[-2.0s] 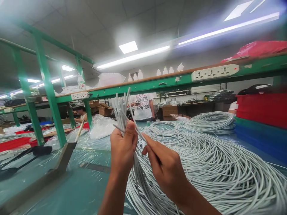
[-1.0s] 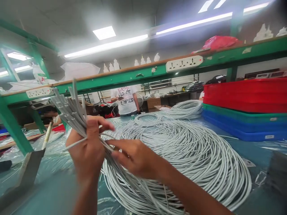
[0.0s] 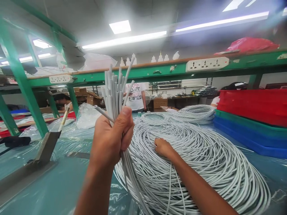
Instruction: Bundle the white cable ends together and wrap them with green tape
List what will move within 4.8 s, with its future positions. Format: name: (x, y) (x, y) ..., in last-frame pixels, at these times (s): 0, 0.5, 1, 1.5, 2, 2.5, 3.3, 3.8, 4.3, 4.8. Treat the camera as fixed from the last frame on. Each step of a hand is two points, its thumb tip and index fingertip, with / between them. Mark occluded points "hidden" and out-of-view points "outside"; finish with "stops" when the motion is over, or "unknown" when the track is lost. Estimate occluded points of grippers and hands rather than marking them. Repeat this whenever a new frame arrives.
bundle of white cables: (117, 122) (119, 123) (112, 121) (108, 124) (114, 119) (129, 130) (127, 128) (120, 125) (126, 126) (134, 129)
left hand: (134, 107)/(125, 129) (134, 106)/(125, 130) (111, 100)/(117, 116) (108, 103)/(113, 117) (117, 104)/(118, 119) (149, 121)/(135, 124) (139, 113)/(135, 122) (129, 111)/(126, 119) (138, 114)/(133, 123) (152, 122)/(145, 135)
right hand: (154, 147)/(156, 145) (153, 148)/(155, 147) (154, 121)/(151, 122) (138, 142)/(140, 148) (160, 117)/(167, 127) (140, 133)/(146, 142) (133, 138)/(139, 149) (133, 155)/(140, 165) (144, 143)/(141, 143) (167, 110)/(163, 118)

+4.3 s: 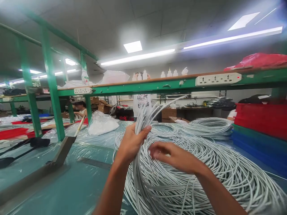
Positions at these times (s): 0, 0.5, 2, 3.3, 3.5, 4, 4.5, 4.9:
bundle of white cables: (138, 136) (146, 140) (152, 141) (152, 142) (151, 140) (151, 139) (153, 141) (153, 141)
left hand: (150, 126)/(145, 134) (164, 135)/(157, 147) (167, 137)/(169, 141) (168, 141)/(161, 146) (166, 138)/(159, 144) (165, 136)/(159, 144) (170, 139)/(170, 144) (171, 138)/(171, 143)
right hand: (155, 155)/(151, 155) (178, 124)/(174, 131) (175, 125)/(171, 134) (184, 121)/(183, 124) (189, 119)/(179, 119) (180, 124)/(174, 123) (178, 125)/(172, 123) (176, 127)/(172, 130)

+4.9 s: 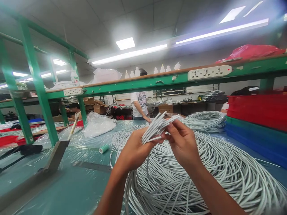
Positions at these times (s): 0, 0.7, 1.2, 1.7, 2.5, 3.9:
bundle of white cables: (144, 140) (145, 137) (145, 136) (147, 136) (149, 138) (160, 153)
left hand: (162, 136)/(164, 140) (158, 136)/(161, 130) (153, 133)/(156, 137) (158, 130)/(159, 141) (161, 132)/(159, 141) (166, 151)/(165, 156)
right hand: (167, 123)/(164, 127) (171, 122)/(167, 126) (172, 121)/(167, 123) (166, 125)/(162, 127) (160, 128)/(160, 135) (167, 135)/(154, 120)

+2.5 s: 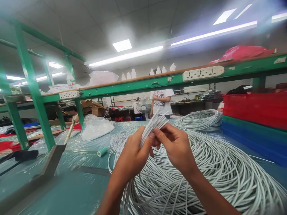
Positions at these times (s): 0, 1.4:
bundle of white cables: (144, 140) (155, 155)
left hand: (155, 134)/(155, 142) (162, 152)/(161, 157)
right hand: (154, 130)/(155, 137) (160, 138)/(148, 123)

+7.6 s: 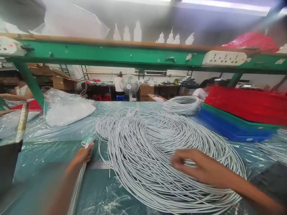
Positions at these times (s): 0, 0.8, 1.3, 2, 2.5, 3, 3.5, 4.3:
bundle of white cables: (84, 160) (82, 162) (56, 159) (37, 165) (32, 172) (27, 172) (24, 172) (43, 163)
small bunch of white cables: hidden (150, 128) (94, 159) (87, 161) (89, 158) (90, 166) (97, 165) (96, 163)
left hand: (96, 142)/(87, 150) (96, 142)/(88, 150) (60, 121)/(68, 132) (32, 125)/(54, 124) (47, 129)/(46, 152) (40, 126)/(51, 139) (39, 127)/(48, 144) (56, 128)/(55, 151)
right hand: (170, 165)/(172, 167) (146, 126)/(150, 133) (86, 162)/(104, 170) (79, 171)/(100, 177) (79, 170)/(99, 177) (78, 173)/(89, 188) (90, 174)/(97, 185) (90, 173)/(99, 179)

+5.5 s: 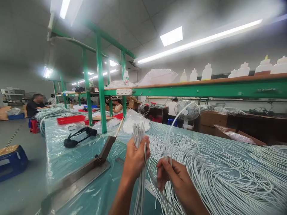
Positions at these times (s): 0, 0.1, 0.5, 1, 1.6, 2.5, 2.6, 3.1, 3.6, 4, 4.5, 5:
bundle of white cables: (140, 156) (143, 156) (143, 156) (144, 158) (150, 159) (146, 160) (146, 160) (148, 159) (149, 160) (143, 156) (141, 157) (152, 163)
small bunch of white cables: (167, 167) (161, 168) (160, 170) (165, 167) (169, 166) (171, 165) (177, 161) (178, 170) (174, 171) (164, 173) (154, 176) hidden
left hand: (147, 136)/(146, 145) (150, 136)/(148, 145) (151, 135)/(148, 146) (155, 137)/(149, 148) (165, 144)/(158, 154) (160, 143)/(157, 148) (160, 142)/(157, 147) (161, 141)/(157, 145) (164, 145)/(158, 155) (151, 137)/(153, 149) (145, 134)/(146, 149) (167, 146)/(160, 156)
right hand: (162, 159)/(156, 168) (155, 163)/(150, 174) (147, 167)/(149, 173) (155, 165)/(157, 174) (160, 166)/(161, 177) (167, 158)/(162, 174) (174, 154)/(164, 162) (157, 165)/(157, 168) (159, 164)/(158, 171) (152, 170)/(151, 175) (141, 179)/(139, 173) (178, 94)/(173, 110)

